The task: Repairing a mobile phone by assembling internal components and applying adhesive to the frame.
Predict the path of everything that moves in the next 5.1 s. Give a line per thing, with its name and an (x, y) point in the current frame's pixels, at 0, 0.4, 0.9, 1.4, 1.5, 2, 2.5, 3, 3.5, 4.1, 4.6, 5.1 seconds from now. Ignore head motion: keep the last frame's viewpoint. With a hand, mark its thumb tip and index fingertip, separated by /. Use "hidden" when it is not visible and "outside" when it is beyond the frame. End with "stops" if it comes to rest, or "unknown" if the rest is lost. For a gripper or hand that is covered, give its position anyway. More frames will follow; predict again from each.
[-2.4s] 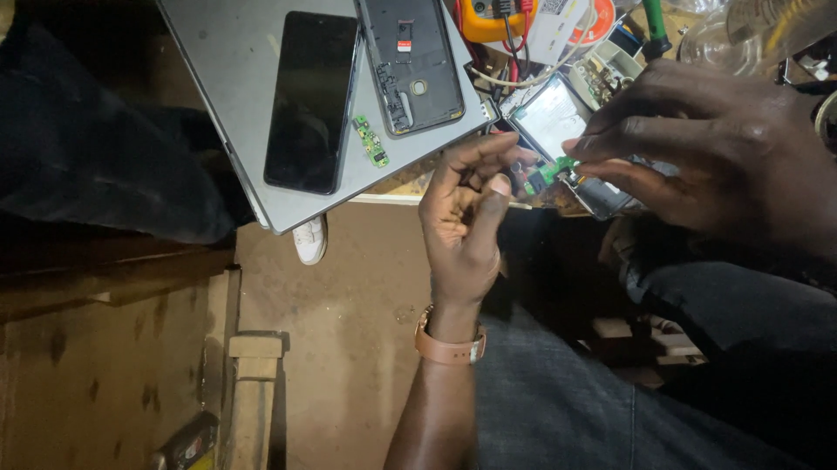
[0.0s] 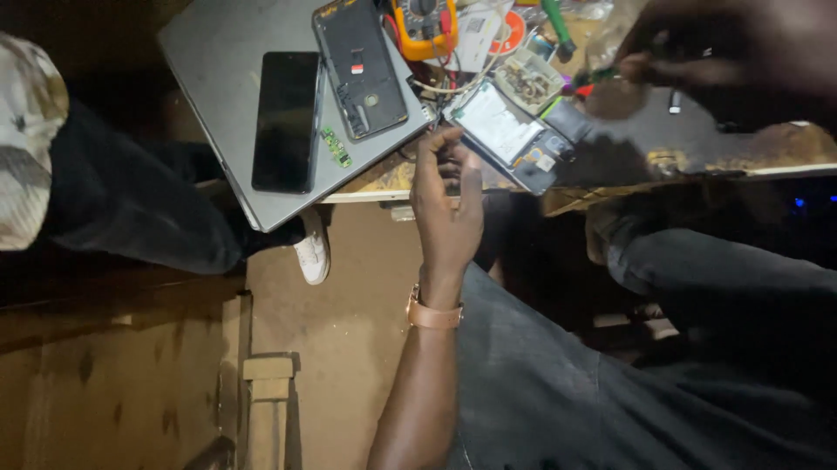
small green charging circuit board: (595, 78) (553, 143) (543, 140) (510, 137) (501, 142) (488, 141) (513, 118) (539, 142) (549, 161) (466, 113) (465, 109) (514, 78)
opened phone with exposed white battery: (507, 137) (507, 137) (507, 137) (510, 166) (516, 171) (500, 176) (453, 181) (459, 185) (490, 198) (436, 183) (438, 182) (479, 189)
left hand: (466, 159)/(458, 135) (510, 211)/(512, 208) (525, 174)/(522, 203) (522, 219)/(522, 238) (528, 224)/(528, 243) (503, 191)/(512, 129) (448, 195)/(454, 123) (421, 187)/(481, 141) (443, 203)/(520, 166) (381, 192)/(437, 120) (385, 189)/(436, 118) (455, 195)/(497, 157)
right hand: (625, 76)/(630, 80) (580, 125)/(568, 126) (570, 126)/(576, 133) (529, 132)/(536, 147) (520, 139)/(520, 145) (503, 138)/(512, 156) (537, 100)/(533, 120) (554, 113)/(523, 114) (541, 136)/(539, 143) (511, 135)/(503, 132) (498, 121)/(495, 122) (558, 70)/(560, 73)

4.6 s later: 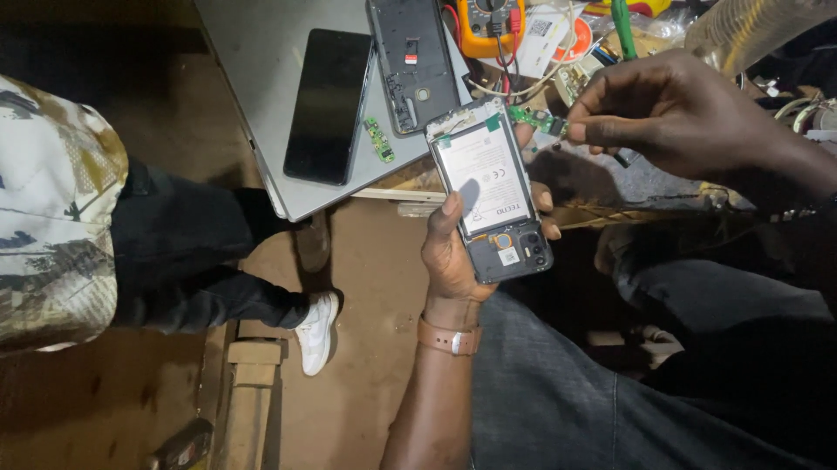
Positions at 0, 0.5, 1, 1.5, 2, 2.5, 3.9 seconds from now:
small green charging circuit board: (539, 121) (596, 95) (571, 128) (563, 137) stops
opened phone with exposed white battery: (489, 192) (534, 205) (551, 210) stops
left hand: (456, 199)/(508, 127) (532, 214)/(570, 176) (545, 216)/(578, 170) (547, 219)/(572, 167) (551, 219)/(582, 171) (549, 220)/(578, 172) (550, 222)/(584, 162)
right hand: (574, 139)/(569, 139) (647, 93)/(648, 96) (616, 130)/(617, 128) (611, 144)/(607, 140) (614, 146)/(616, 143) (603, 154)/(607, 128) (589, 146)/(603, 128)

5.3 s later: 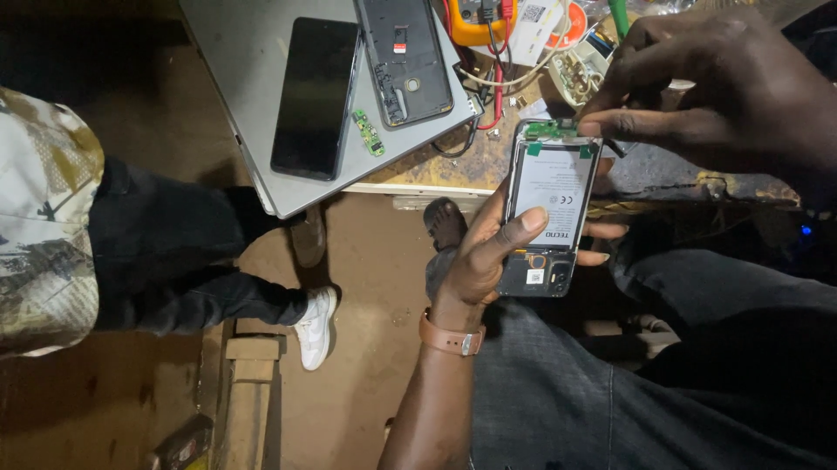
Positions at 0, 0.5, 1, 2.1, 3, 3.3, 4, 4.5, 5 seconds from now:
small green charging circuit board: (552, 132) (551, 132) (550, 133) outside outside outside hidden hidden hidden
opened phone with exposed white battery: (549, 208) (547, 208) (549, 208) outside outside outside outside outside outside
left hand: (546, 215)/(584, 158) (543, 214)/(580, 155) (546, 214)/(578, 161) outside outside outside outside outside outside
right hand: (593, 136)/(595, 112) (598, 139)/(576, 98) (584, 138)/(569, 116) outside outside outside outside outside outside

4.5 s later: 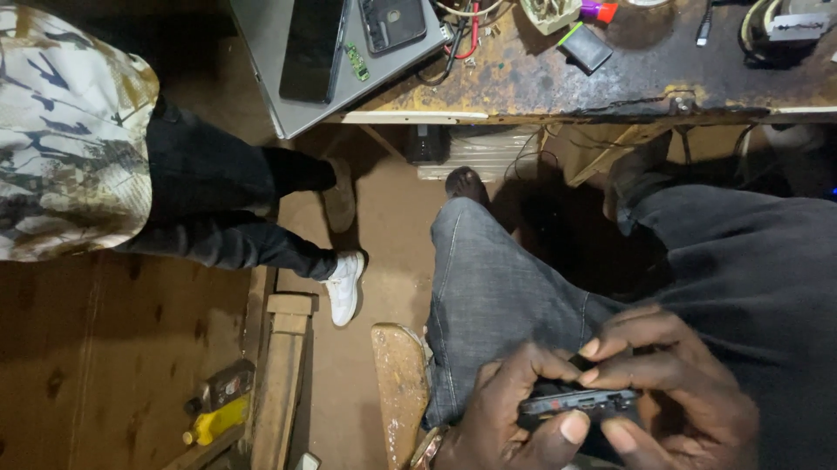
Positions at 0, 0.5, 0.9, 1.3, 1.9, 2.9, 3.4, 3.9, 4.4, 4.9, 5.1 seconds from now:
opened phone with exposed white battery: (579, 409) (582, 415) (584, 417) (581, 404) (580, 403) (575, 402) (584, 437) (582, 437) (588, 437) (586, 433) (585, 430)
left hand: (581, 417)/(589, 379) (587, 423)/(590, 382) (582, 420)/(588, 383) (561, 411)/(573, 376) (560, 399)/(575, 384) (582, 403)/(565, 379) (567, 450)/(564, 410) (577, 457)/(557, 417) (588, 443)/(579, 411) (588, 447)/(576, 407) (586, 445)/(573, 403)
right hand: (608, 413)/(589, 378) (610, 423)/(588, 389) (608, 420)/(591, 389) (606, 406)/(597, 375) (604, 396)/(590, 375) (606, 413)/(616, 404) (616, 454)/(652, 402) (615, 451)/(651, 403) (634, 448)/(663, 392) (617, 448)/(682, 409) (610, 446)/(658, 426)

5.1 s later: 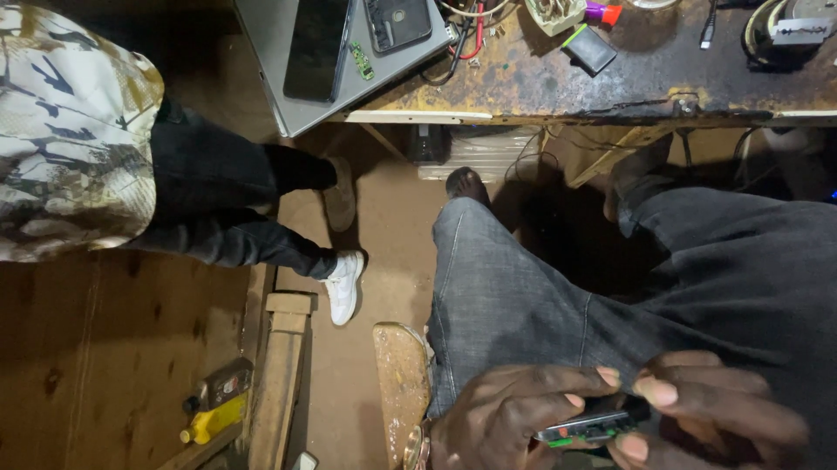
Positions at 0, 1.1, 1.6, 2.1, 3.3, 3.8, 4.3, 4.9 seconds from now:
small green charging circuit board: (586, 440) (580, 428) (576, 427) (575, 418) (569, 410) (569, 410) (568, 396) (571, 396)
opened phone with exposed white battery: (591, 426) (581, 417) (579, 415) (576, 408) (577, 402) (577, 402) (576, 386) (578, 386)
left hand: (596, 439)/(581, 398) (579, 424)/(578, 392) (578, 416)/(576, 395) (578, 405)/(578, 382) (567, 395)/(572, 368) (573, 406)/(576, 367) (577, 405)/(572, 366) (585, 402)/(570, 367)
right hand: (614, 442)/(662, 422) (607, 434)/(663, 388) (598, 425)/(621, 418) (597, 420)/(615, 415) (597, 413)/(609, 395) (599, 410)/(609, 392) (602, 412)/(606, 389) (595, 409)/(592, 396)

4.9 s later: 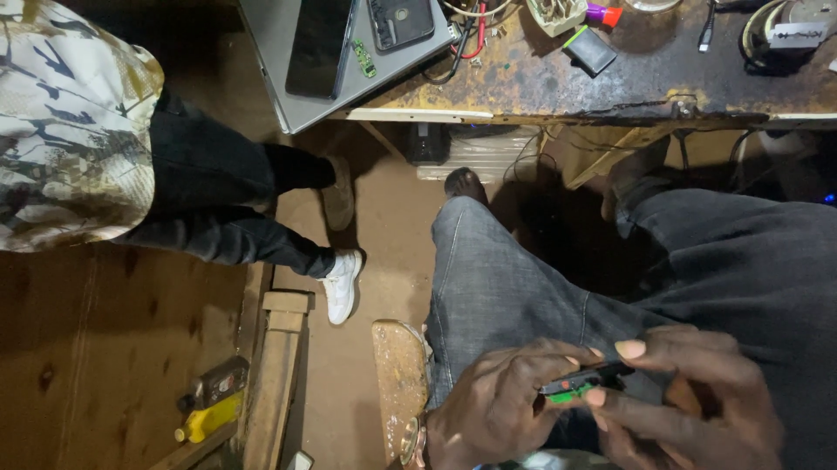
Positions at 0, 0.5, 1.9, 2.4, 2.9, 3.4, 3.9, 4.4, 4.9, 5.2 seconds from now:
small green charging circuit board: (573, 393) (577, 393) (552, 332) (553, 335) (549, 337) (549, 338) (547, 339) stops
opened phone with exposed white battery: (581, 383) (580, 385) (553, 394) (551, 380) stops
left hand: (588, 399)/(572, 364) (588, 401)/(576, 364) (557, 341)/(553, 315) (560, 341)/(556, 324) (557, 343)/(558, 327) (556, 345)/(559, 327) (553, 348)/(559, 328) (553, 347)/(559, 328) (552, 349)/(556, 324) (552, 354)/(557, 328)
right hand: (596, 405)/(594, 393) (607, 405)/(612, 385) (648, 336)/(626, 321) (610, 324)/(594, 320) (593, 342)/(592, 313) (595, 343)/(590, 316) (600, 343)/(585, 326) (610, 346)/(591, 322) (571, 354)/(580, 336) (574, 360)/(580, 336)

